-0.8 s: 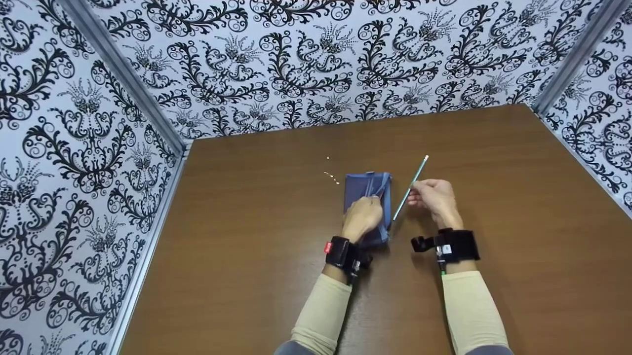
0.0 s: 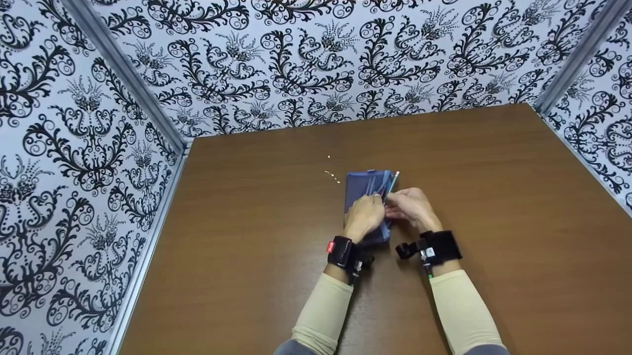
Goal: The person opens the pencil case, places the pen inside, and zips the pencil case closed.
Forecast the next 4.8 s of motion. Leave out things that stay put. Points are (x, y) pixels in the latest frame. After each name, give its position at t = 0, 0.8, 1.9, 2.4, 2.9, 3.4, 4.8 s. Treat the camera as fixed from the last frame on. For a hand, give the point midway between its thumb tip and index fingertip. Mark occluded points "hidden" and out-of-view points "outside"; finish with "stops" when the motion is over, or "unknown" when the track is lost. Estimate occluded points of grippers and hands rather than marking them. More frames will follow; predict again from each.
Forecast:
blue mesh zippered pencil case: (368, 204) (373, 206) (390, 219) (391, 217) (390, 214) (390, 208) (395, 209)
left hand: (381, 201) (383, 198) (387, 214) (385, 208) (374, 205) (356, 205) (357, 204)
right hand: (387, 202) (385, 203) (416, 198) (415, 194) (419, 191) (429, 192) (358, 207)

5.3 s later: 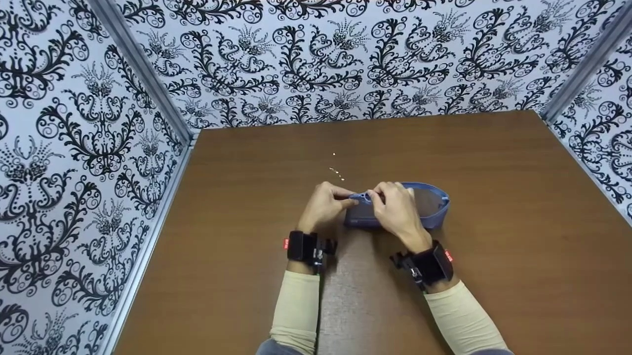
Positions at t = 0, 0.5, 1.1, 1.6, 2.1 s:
blue mesh zippered pencil case: (397, 207) (391, 206) (386, 208) (374, 204) (373, 204)
left hand: (361, 203) (353, 201) (347, 199) (339, 198) (335, 198)
right hand: (373, 197) (384, 196) (396, 193) (409, 190) (420, 189)

